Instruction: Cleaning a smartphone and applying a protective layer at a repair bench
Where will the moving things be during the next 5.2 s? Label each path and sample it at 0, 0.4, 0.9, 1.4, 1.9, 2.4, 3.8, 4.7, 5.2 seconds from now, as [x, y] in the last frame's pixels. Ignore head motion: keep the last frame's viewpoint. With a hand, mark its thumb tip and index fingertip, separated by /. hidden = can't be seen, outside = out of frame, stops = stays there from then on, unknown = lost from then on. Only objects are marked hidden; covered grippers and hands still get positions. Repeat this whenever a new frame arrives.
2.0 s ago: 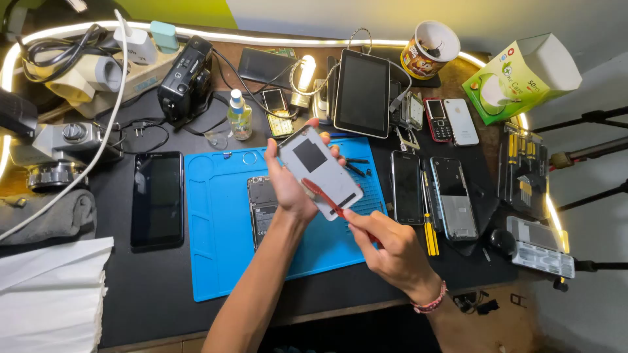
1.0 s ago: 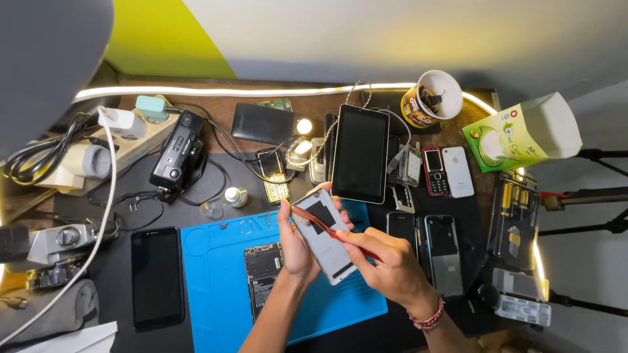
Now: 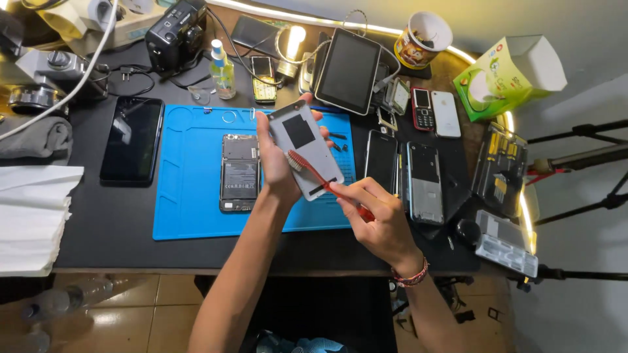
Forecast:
silver phone back cover: [306, 149] [292, 163] [283, 171] [305, 191] [299, 193] [289, 181] [301, 166] [306, 174] [307, 174]
red toothbrush: [329, 185] [333, 226] [348, 215] [341, 201] [330, 199] [322, 239] [318, 199] [316, 163] [319, 165]
left hand: [256, 113]/[310, 96] [237, 136]/[288, 111] [228, 149]/[277, 120] [256, 158]/[304, 142] [248, 156]/[300, 145] [236, 149]/[291, 127] [248, 140]/[294, 119] [259, 131]/[308, 128] [259, 129]/[311, 129]
right hand: [338, 198]/[330, 189] [343, 237]/[338, 236] [356, 228]/[351, 228] [347, 210]/[340, 206] [337, 210]/[332, 208] [332, 250]/[325, 243] [324, 214]/[319, 206] [324, 175]/[318, 172] [327, 173]/[322, 171]

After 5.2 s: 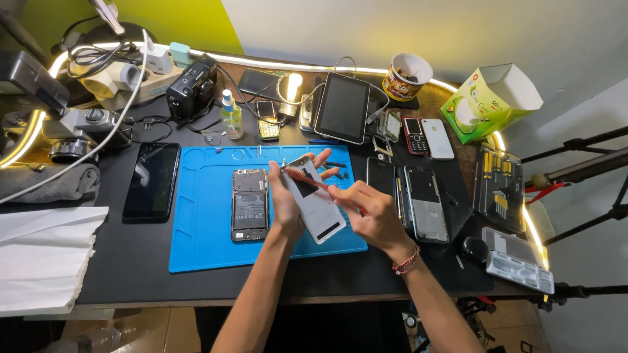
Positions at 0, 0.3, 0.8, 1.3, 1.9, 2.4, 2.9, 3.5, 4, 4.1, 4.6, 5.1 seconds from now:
silver phone back cover: [313, 199] [299, 193] [298, 194] [269, 188] [296, 193] [301, 196] [311, 201] [315, 199] [297, 190] [292, 189] [299, 189] [282, 183]
red toothbrush: [324, 188] [331, 192] [329, 191] [329, 227] [338, 198] [336, 188] [327, 187] [326, 190] [328, 220] [339, 222] [342, 193] [348, 212]
left hand: [268, 160]/[315, 158] [250, 164]/[293, 152] [248, 171]/[287, 156] [215, 179]/[250, 154] [247, 169]/[280, 158] [252, 172]/[282, 162] [268, 168]/[296, 164] [267, 166]/[299, 165] [239, 169]/[275, 158] [234, 171]/[268, 158] [257, 167]/[275, 159] [239, 169]/[253, 155]
right hand: [332, 196]/[327, 194] [339, 203]/[334, 195] [329, 196]/[324, 186] [339, 234]/[330, 228] [347, 204]/[339, 202] [341, 198]/[334, 190] [332, 193]/[327, 185] [333, 199]/[327, 190] [336, 227]/[326, 219] [348, 227]/[340, 223] [351, 202]/[344, 199] [356, 219]/[349, 217]

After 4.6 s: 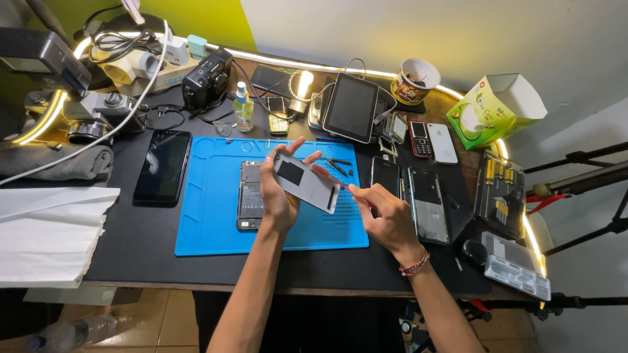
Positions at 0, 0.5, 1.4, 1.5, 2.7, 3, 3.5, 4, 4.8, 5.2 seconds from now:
silver phone back cover: [306, 181] [289, 174] [308, 185] [317, 193] [337, 156] [337, 161] [336, 170] [307, 181] [316, 188] [312, 186]
red toothbrush: [347, 187] [352, 205] [332, 185] [330, 187] [373, 158] [365, 161] [369, 174] [340, 174] [356, 161] [356, 166]
left hand: [266, 157]/[284, 151] [250, 158]/[263, 145] [265, 154]/[291, 151] [279, 156]/[302, 155] [315, 166]/[298, 146] [320, 170]/[310, 152] [320, 168]/[314, 148] [273, 158]/[301, 139] [290, 160]/[319, 140] [286, 157]/[311, 138]
right hand: [355, 196]/[349, 193] [359, 213]/[353, 211] [340, 198]/[334, 193] [339, 200]/[334, 195] [360, 179]/[354, 179] [359, 181]/[351, 184] [355, 189]/[356, 191] [354, 195]/[345, 172] [365, 178]/[357, 161] [366, 182]/[360, 166]

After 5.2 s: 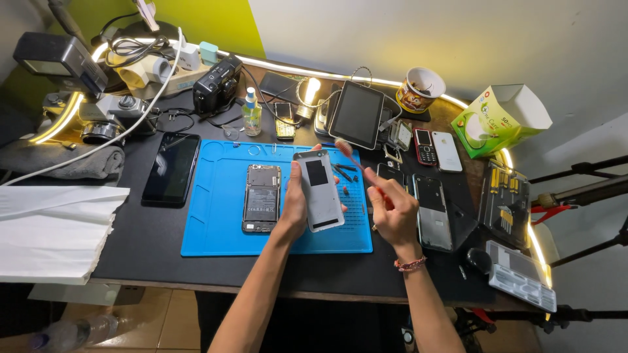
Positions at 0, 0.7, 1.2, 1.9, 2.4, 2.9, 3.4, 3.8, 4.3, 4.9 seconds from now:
silver phone back cover: [319, 190] [322, 196] [321, 196] [322, 199] [322, 189] [335, 183] [318, 172] [314, 169] [301, 163] [290, 163]
red toothbrush: [363, 172] [358, 173] [350, 178] [346, 175] [356, 170] [350, 170] [337, 192] [337, 196] [346, 204] [348, 211]
left hand: [294, 161]/[319, 143] [297, 164]/[340, 167] [302, 159]/[346, 166] [310, 163]/[346, 173] [302, 160]/[340, 167] [317, 164]/[322, 143] [292, 160]/[299, 140] [289, 158]/[293, 138] [274, 158]/[280, 138] [264, 157]/[263, 137]
right hand: [372, 187]/[367, 172] [369, 187]/[361, 171] [364, 190]/[352, 177] [358, 187]/[346, 173] [366, 185]/[358, 167] [360, 189]/[351, 169] [353, 206]/[338, 189] [353, 211]/[339, 195] [363, 215]/[346, 202] [361, 225]/[347, 209]

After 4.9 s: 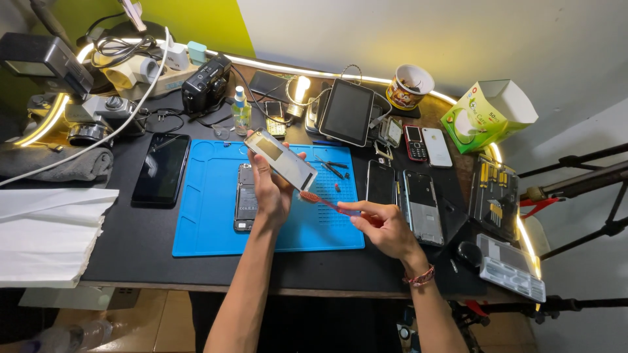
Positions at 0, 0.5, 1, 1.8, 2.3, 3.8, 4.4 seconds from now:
silver phone back cover: [281, 161] [288, 162] [286, 163] [293, 167] [278, 166] [296, 170] [307, 180]
red toothbrush: [339, 208] [350, 184] [340, 193] [344, 197] [353, 191] [326, 173] [320, 166]
left hand: [254, 156]/[254, 136] [264, 157]/[260, 138] [262, 157]/[257, 136] [269, 160]/[281, 136] [251, 157]/[290, 146] [272, 156]/[301, 147] [289, 155]/[318, 165]
right hand: [352, 221]/[338, 206] [362, 198]/[350, 183] [350, 207]/[338, 194] [356, 211]/[344, 197] [362, 204]/[351, 189] [337, 188]/[326, 172] [324, 181]/[315, 166]

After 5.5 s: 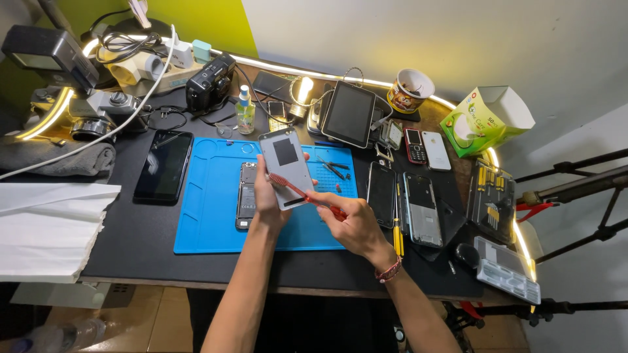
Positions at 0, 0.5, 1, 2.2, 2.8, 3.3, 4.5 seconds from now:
silver phone back cover: [286, 168] [290, 168] [276, 164] [285, 165] [296, 170] [307, 175] [306, 175]
red toothbrush: [307, 197] [307, 196] [336, 193] [326, 188] [322, 186] [331, 170] hidden
left hand: [258, 154]/[291, 143] [261, 153]/[293, 141] [246, 157]/[278, 139] [257, 156]/[289, 140] [268, 157]/[301, 145] [282, 160]/[311, 157] [300, 166]/[285, 147]
right hand: [323, 210]/[308, 197] [321, 207]/[308, 195] [350, 204]/[334, 190] [337, 200]/[325, 188] [333, 197]/[322, 186] [327, 186]/[328, 176] [328, 207]/[335, 185]

